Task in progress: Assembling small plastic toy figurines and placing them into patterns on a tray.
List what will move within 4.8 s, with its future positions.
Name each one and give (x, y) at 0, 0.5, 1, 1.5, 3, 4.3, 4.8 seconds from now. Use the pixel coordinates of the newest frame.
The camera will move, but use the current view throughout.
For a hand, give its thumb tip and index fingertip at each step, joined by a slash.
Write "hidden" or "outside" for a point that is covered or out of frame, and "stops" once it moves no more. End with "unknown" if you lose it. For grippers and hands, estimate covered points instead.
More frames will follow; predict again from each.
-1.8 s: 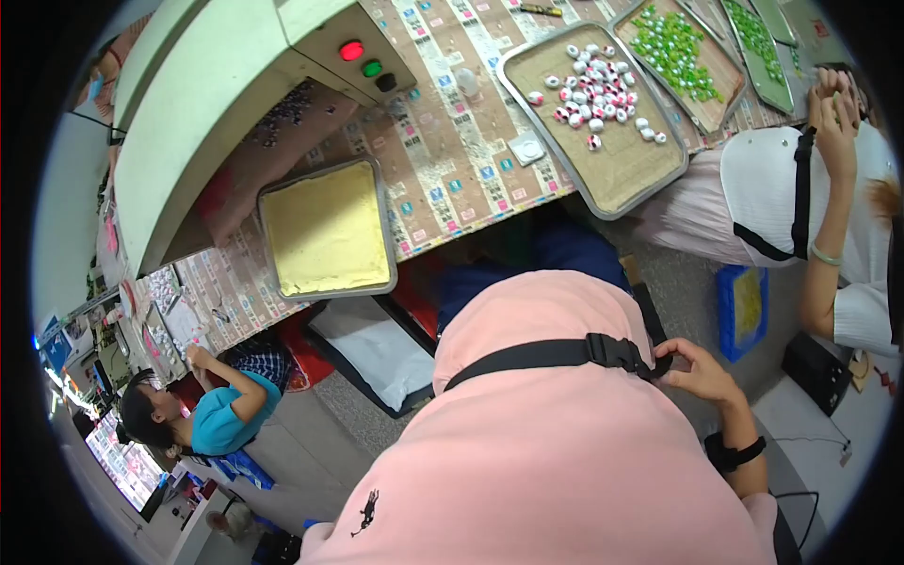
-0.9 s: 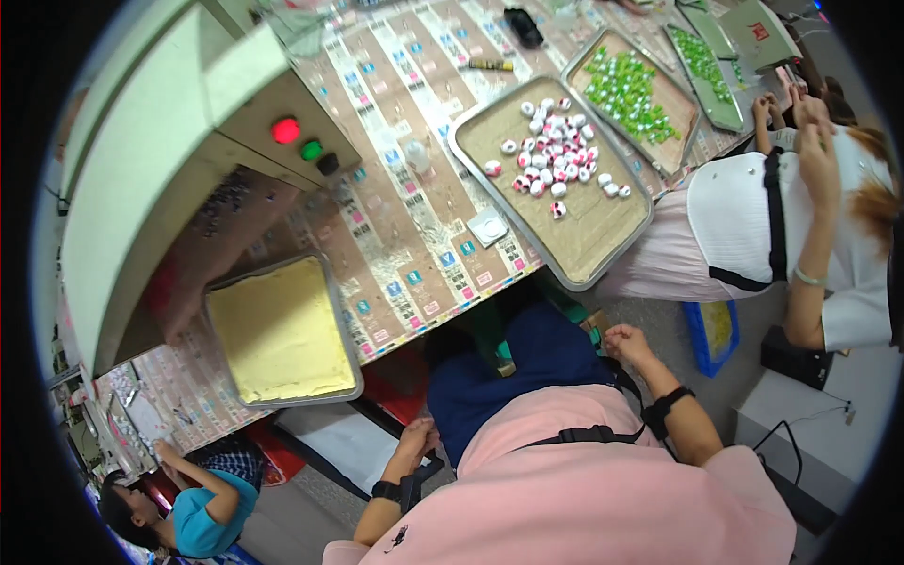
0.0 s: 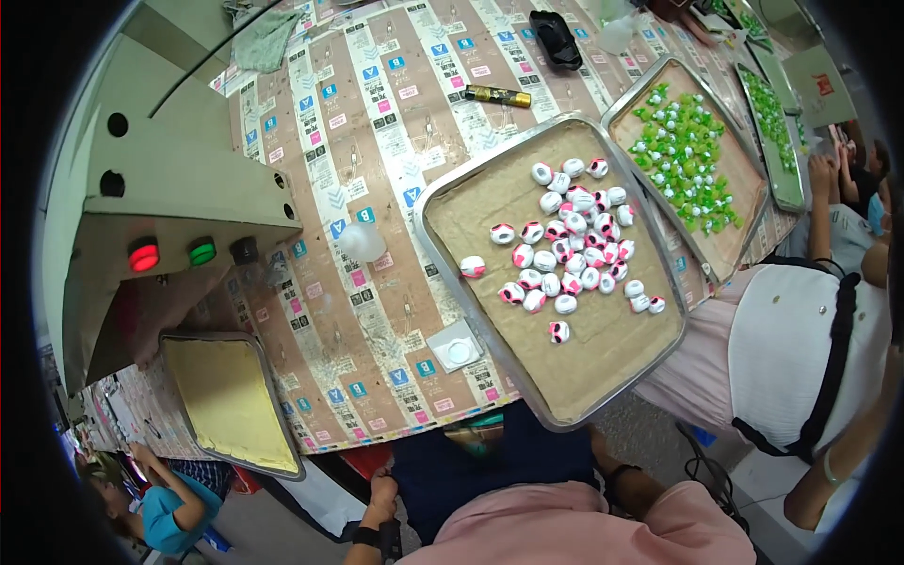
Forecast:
small translucent glue bottle: (362, 243) (362, 243) (362, 243) (362, 243) (362, 243) (362, 243) (375, 214)
small square glue dish: (455, 346) (455, 346) (455, 346) (455, 346) (456, 345) (410, 334) (411, 345)
left hand: (395, 478)/(398, 466) (392, 470)/(388, 462) outside unknown
right hand: (575, 431)/(581, 423) (580, 421)/(579, 413) (583, 400)/(577, 392) (573, 399)/(571, 392) (578, 386)/(574, 378) (411, 280)/(422, 226) (375, 228)/(388, 192)

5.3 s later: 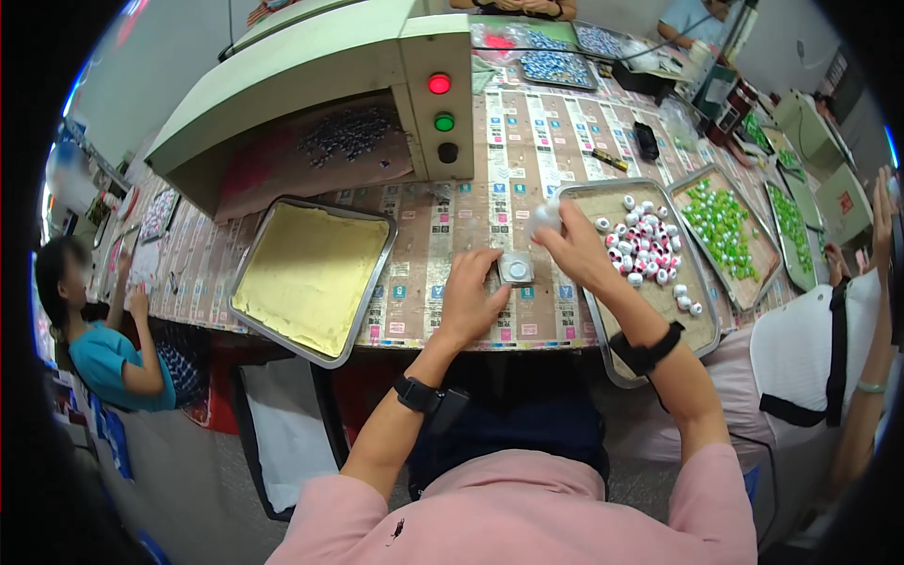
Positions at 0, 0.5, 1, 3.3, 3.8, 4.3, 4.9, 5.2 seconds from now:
small translucent glue bottle: (547, 218) (557, 277) (557, 280) (540, 274) (539, 273) (544, 271) (546, 234) (529, 198)
right hand: (538, 231)/(544, 214) (560, 289)/(559, 261) (561, 293)/(561, 266) (559, 282)/(548, 263) (560, 284)/(547, 261) (560, 284)/(550, 260) (549, 242)/(549, 220) (532, 200)/(536, 182)

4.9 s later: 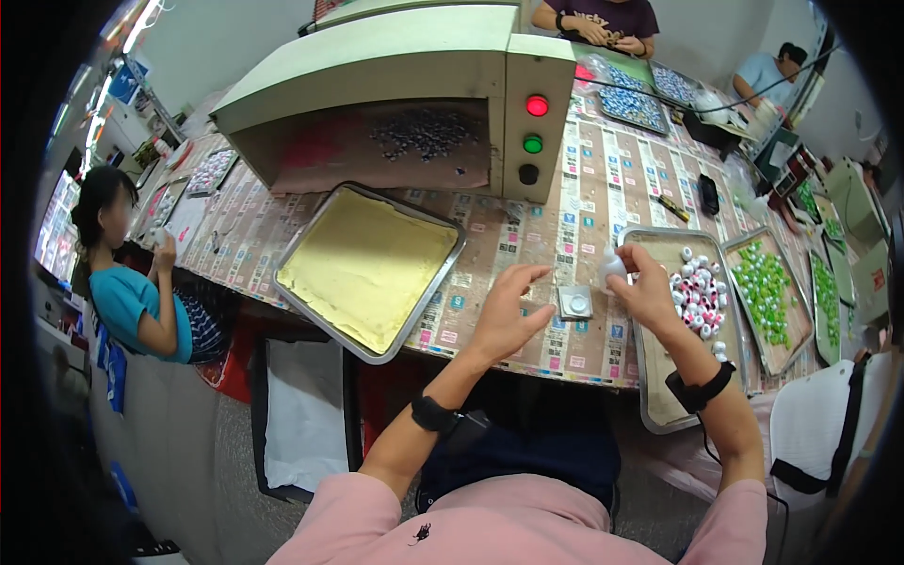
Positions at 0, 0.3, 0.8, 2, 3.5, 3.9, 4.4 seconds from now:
small translucent glue bottle: (612, 270) (598, 231) stops
small blue and white figurine part: (460, 171) (460, 171) (460, 172) (646, 375) (739, 235) hidden hidden
left hand: (548, 308)/(544, 269) (456, 231)/(455, 213) (453, 182)/(459, 165) (638, 378)/(644, 363) (640, 377)/(646, 357) (626, 388)/(634, 368) (587, 381)/(592, 363)
right hand: (611, 278)/(614, 256) (599, 233)/(605, 216) (618, 250)/(631, 222) (667, 367)/(676, 343) (698, 446)/(701, 440) (687, 452)/(694, 441) (639, 479)/(648, 458)

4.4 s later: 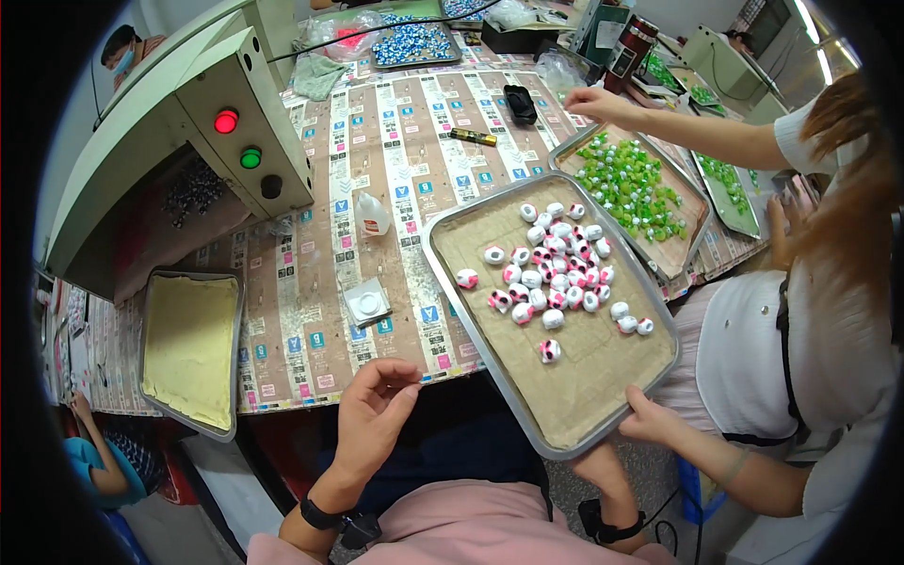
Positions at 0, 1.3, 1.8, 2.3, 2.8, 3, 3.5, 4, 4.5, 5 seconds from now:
left hand: (415, 391)/(411, 369) (286, 394)/(281, 378) (302, 385)/(298, 367) (319, 351)/(310, 334) (384, 290)/(361, 246) (379, 288)/(356, 246) (347, 311)/(326, 276) (307, 355)/(297, 333) (343, 383)/(315, 347) (316, 361)/(304, 329)
right hand: (558, 442)/(558, 417) (508, 449)/(508, 421) (496, 397)/(490, 364) (478, 331)/(468, 294) (436, 259)/(420, 222) (435, 259)/(419, 222) (492, 338)/(468, 323) (514, 403)/(505, 392) (476, 384)/(456, 382) (445, 372)/(417, 369)

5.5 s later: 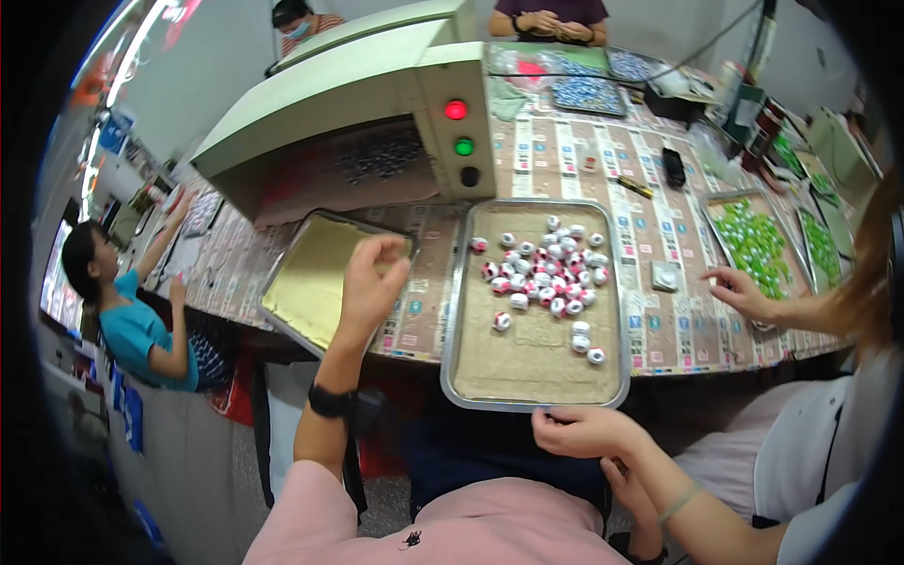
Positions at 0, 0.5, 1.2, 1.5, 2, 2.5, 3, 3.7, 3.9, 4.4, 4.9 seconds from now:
left hand: (404, 264)/(399, 243) (393, 200)/(383, 183) (297, 258)/(310, 226) (299, 297)/(310, 263) (282, 482)/(292, 444) (280, 445)/(293, 396) (354, 535)/(368, 530) (325, 556)/(364, 545) (328, 461)/(370, 453) (376, 231)/(383, 230) (369, 218)/(374, 215)
right hand: (590, 474)/(591, 465) (610, 470)/(614, 460) (617, 478)/(621, 467) (616, 480)/(620, 470) (610, 488)/(612, 478) (617, 501)/(621, 491) (615, 547)/(637, 539) outside (628, 561)/(629, 553) (620, 501)/(619, 485) (597, 491)/(594, 476)

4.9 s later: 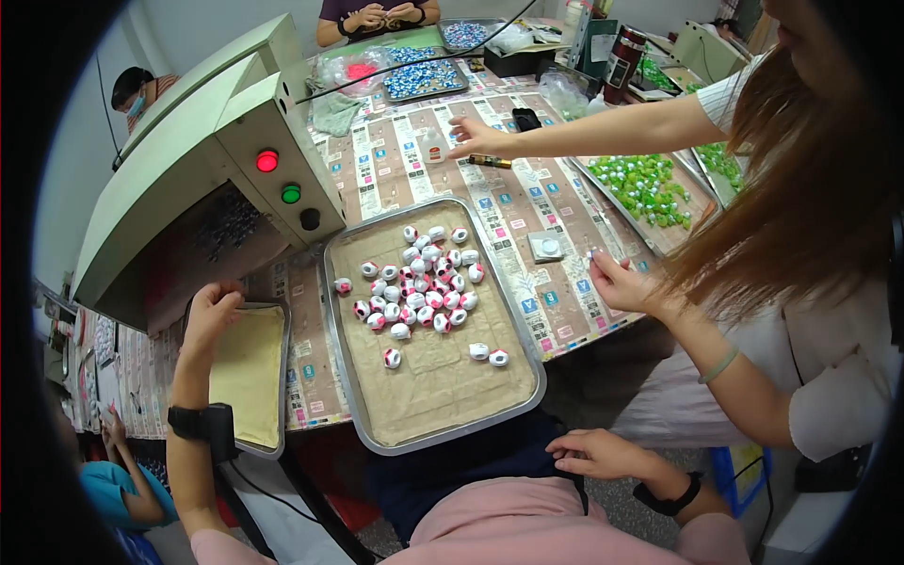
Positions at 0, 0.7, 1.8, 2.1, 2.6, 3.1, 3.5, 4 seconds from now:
left hand: (236, 296)/(241, 290) (254, 256)/(240, 239) (247, 229)/(246, 219) (243, 231)/(243, 220) (241, 232)/(238, 224) (249, 221)/(246, 209) stops
right hand: (559, 466)/(551, 452) (553, 466)/(544, 452) (540, 477)/(532, 462) stops

